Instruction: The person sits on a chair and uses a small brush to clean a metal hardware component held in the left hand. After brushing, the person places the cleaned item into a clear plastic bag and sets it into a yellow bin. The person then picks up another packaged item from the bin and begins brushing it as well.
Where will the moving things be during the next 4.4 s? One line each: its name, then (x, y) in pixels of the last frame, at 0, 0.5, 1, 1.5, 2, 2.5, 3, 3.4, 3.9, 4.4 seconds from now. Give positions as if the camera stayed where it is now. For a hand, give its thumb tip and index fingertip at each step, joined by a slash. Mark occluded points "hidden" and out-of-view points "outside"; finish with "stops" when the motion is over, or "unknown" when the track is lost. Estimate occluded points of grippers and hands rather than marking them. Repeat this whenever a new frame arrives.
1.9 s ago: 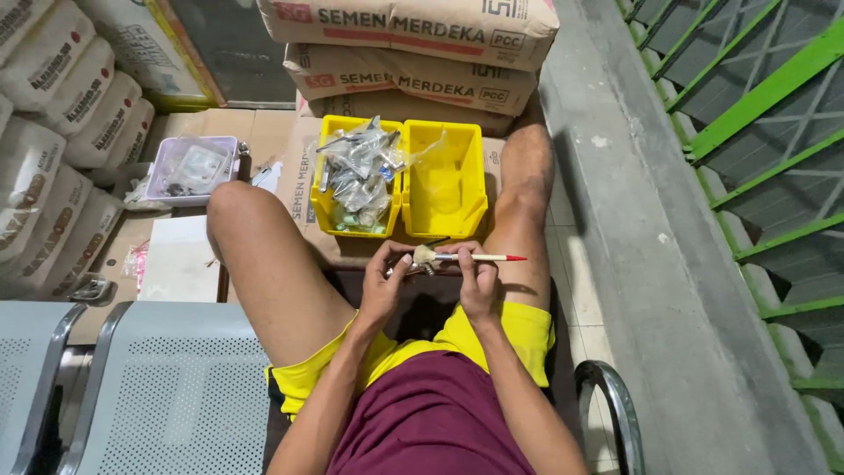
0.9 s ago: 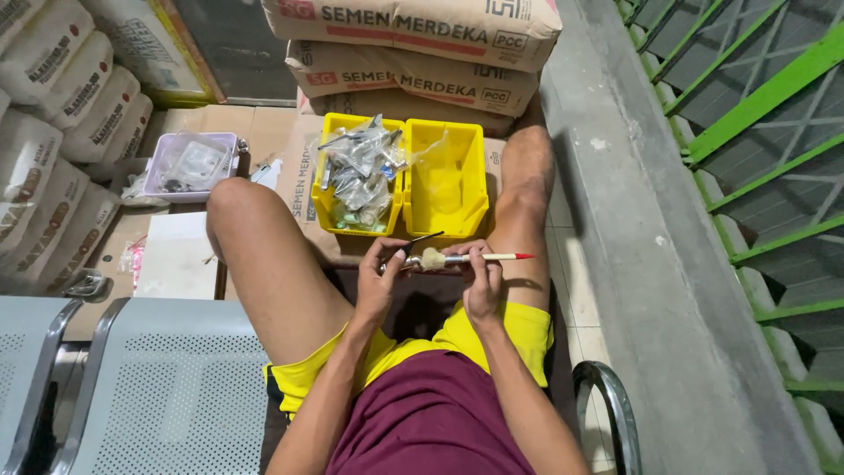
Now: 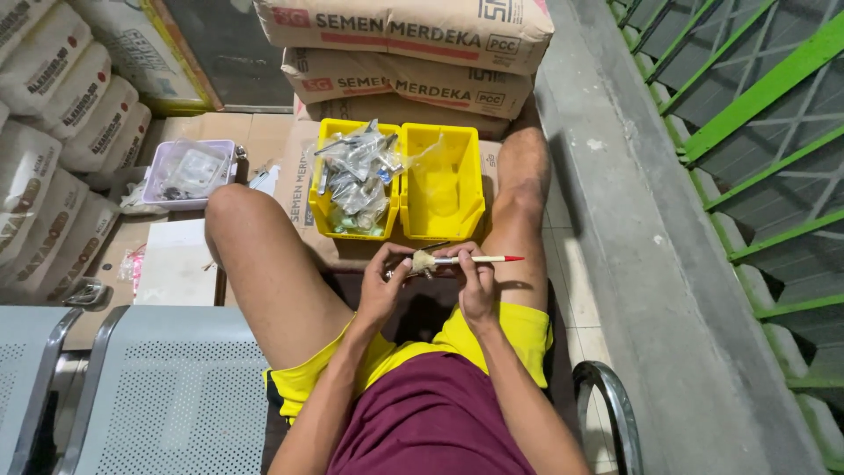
black metal hardware piece: (407, 261) (409, 261) (408, 255) (403, 239) (403, 238) (398, 236) (395, 237) (395, 239) (398, 241) (411, 242)
left hand: (410, 261)/(413, 251) (408, 261)/(411, 253) (411, 261)/(410, 249) (408, 260)/(401, 243) (408, 260)/(400, 242) (406, 255)/(397, 240) (402, 254)/(395, 239) (402, 256)/(391, 233) (401, 255)/(398, 237) (415, 258)/(412, 239)
right hand: (464, 248)/(450, 259) (458, 249)/(443, 258) (464, 247)/(446, 256) (452, 252)/(435, 255) (446, 254)/(428, 256) (458, 249)/(438, 247) (447, 256)/(429, 258) (448, 257)/(428, 262) (458, 247)/(447, 240) (462, 249)/(454, 246)

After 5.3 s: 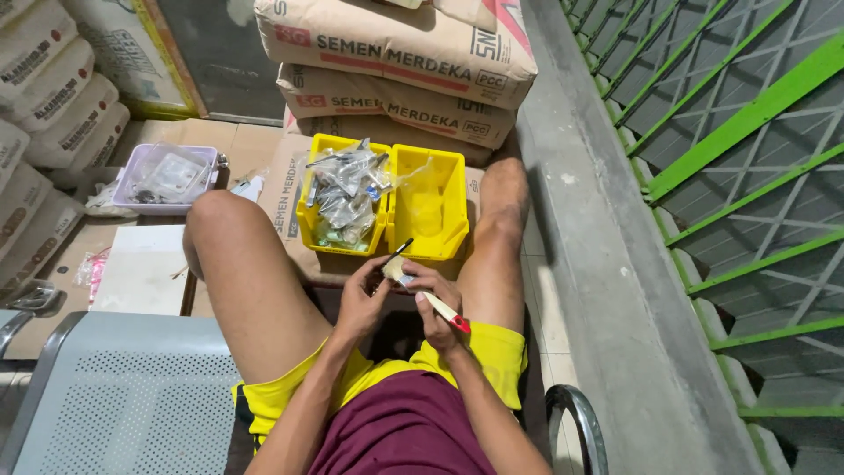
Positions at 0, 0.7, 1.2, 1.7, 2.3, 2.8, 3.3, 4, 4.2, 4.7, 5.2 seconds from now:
small paintbrush with red-tipped handle: (425, 294) (439, 288) (455, 278) (438, 286) (449, 284) (435, 296) (435, 299) (462, 294) (453, 298) (463, 297) (462, 296)
black metal hardware piece: (390, 260) (390, 265) (390, 269) (386, 273) (398, 265) (397, 264) (398, 265) (412, 274) (401, 265) (413, 274) (412, 273)
left hand: (394, 283)/(391, 259) (396, 280)/(393, 258) (396, 281)/(395, 258) (396, 280)/(395, 259) (399, 283)/(401, 254) (396, 283)/(400, 253) (399, 282)/(402, 252) (409, 289)/(409, 266) (399, 281)/(398, 262) (409, 288)/(411, 269) (407, 287)/(410, 268)
right hand: (418, 291)/(405, 289) (430, 283)/(419, 271) (451, 276)/(441, 255) (433, 284)/(420, 270) (448, 276)/(430, 267) (430, 287)/(412, 283) (426, 289)/(411, 286) (458, 285)/(440, 290) (448, 291)/(429, 298) (459, 285)/(446, 296) (458, 283)/(445, 292)

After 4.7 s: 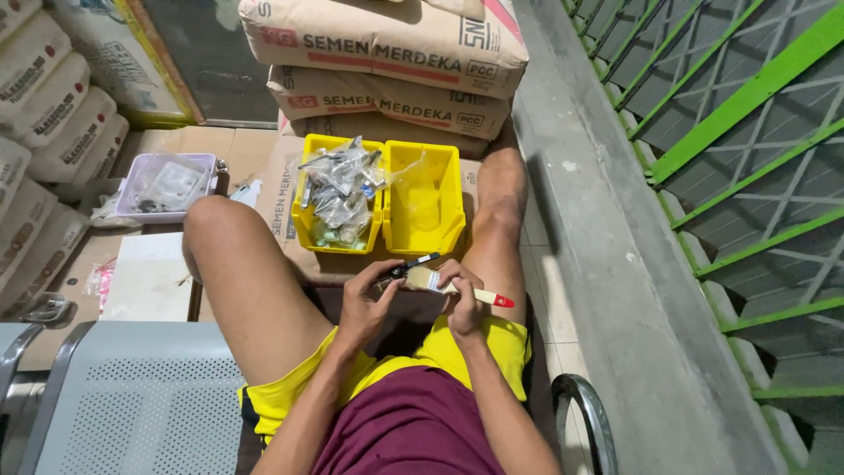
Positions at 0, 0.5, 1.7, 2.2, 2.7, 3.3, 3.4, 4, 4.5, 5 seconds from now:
right hand: (453, 277)/(441, 289) (452, 276)/(439, 285) (463, 265)/(434, 282) (456, 265)/(432, 282) (461, 266)/(435, 285) stops

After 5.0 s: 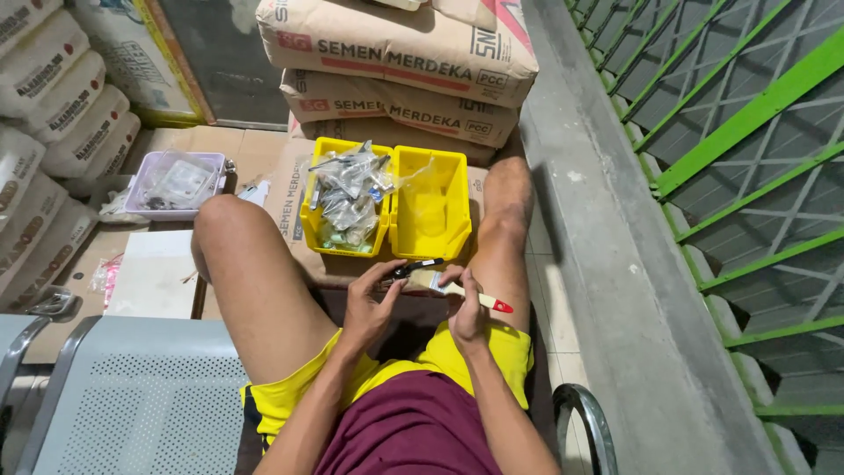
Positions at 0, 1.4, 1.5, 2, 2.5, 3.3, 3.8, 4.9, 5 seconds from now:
small paintbrush with red-tipped handle: (460, 292) (463, 291) (466, 289) (459, 289) (473, 284) (469, 287) (461, 288) (462, 289) (476, 284)
right hand: (473, 268)/(444, 290) (470, 267)/(444, 290) (479, 266)/(456, 288) (465, 264)/(443, 288) (487, 264)/(464, 277) (480, 263)/(453, 279) (474, 266)/(446, 280) (472, 267)/(444, 280) (489, 264)/(462, 273)

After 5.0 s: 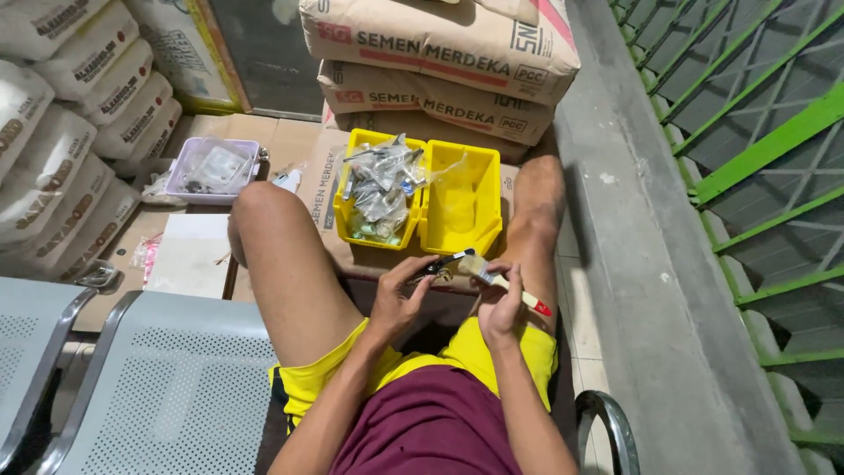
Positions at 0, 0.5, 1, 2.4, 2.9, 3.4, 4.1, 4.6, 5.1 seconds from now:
small paintbrush with red-tipped handle: (504, 284) (504, 286) (500, 286) (510, 284) (494, 285) (498, 283) (499, 283) (483, 289) (502, 283)
right hand: (519, 264)/(491, 272) (519, 267)/(491, 272) (512, 266)/(480, 274) (522, 264)/(491, 270) (501, 262)/(471, 272) (510, 260)/(484, 269) (513, 263)/(484, 265) (488, 265)/(461, 273) (516, 261)/(490, 265)

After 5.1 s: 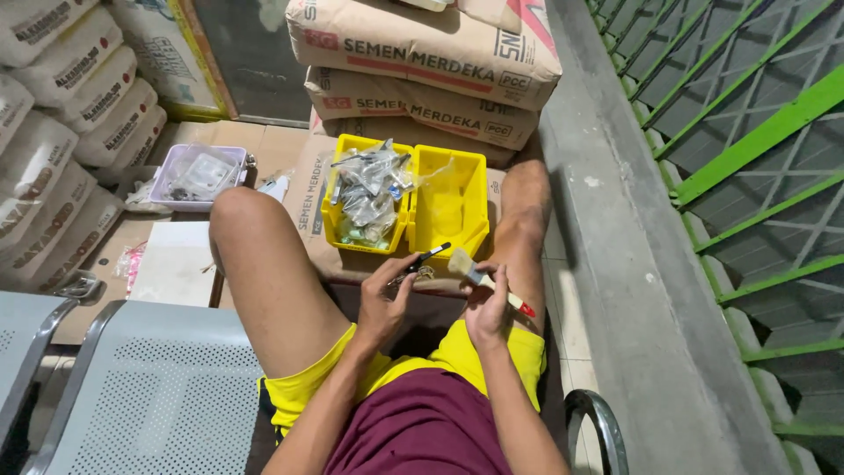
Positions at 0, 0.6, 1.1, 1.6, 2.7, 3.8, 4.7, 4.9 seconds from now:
small paintbrush with red-tipped handle: (491, 285) (468, 288) (484, 282) (485, 283) (490, 282) (484, 285) (497, 286) (484, 287)
left hand: (415, 275)/(421, 253) (416, 278)/(425, 257) (423, 281)/(431, 262) (423, 281)/(431, 262) (420, 279)/(429, 261) (424, 282)/(433, 262) (427, 283)/(435, 264) (418, 277)/(424, 258)
right hand: (504, 263)/(479, 268) (471, 265)/(447, 273) (498, 260)/(471, 260) (498, 265)/(473, 267) (504, 261)/(483, 266) (499, 262)/(477, 271) (513, 266)/(491, 271) (496, 263)/(471, 273)

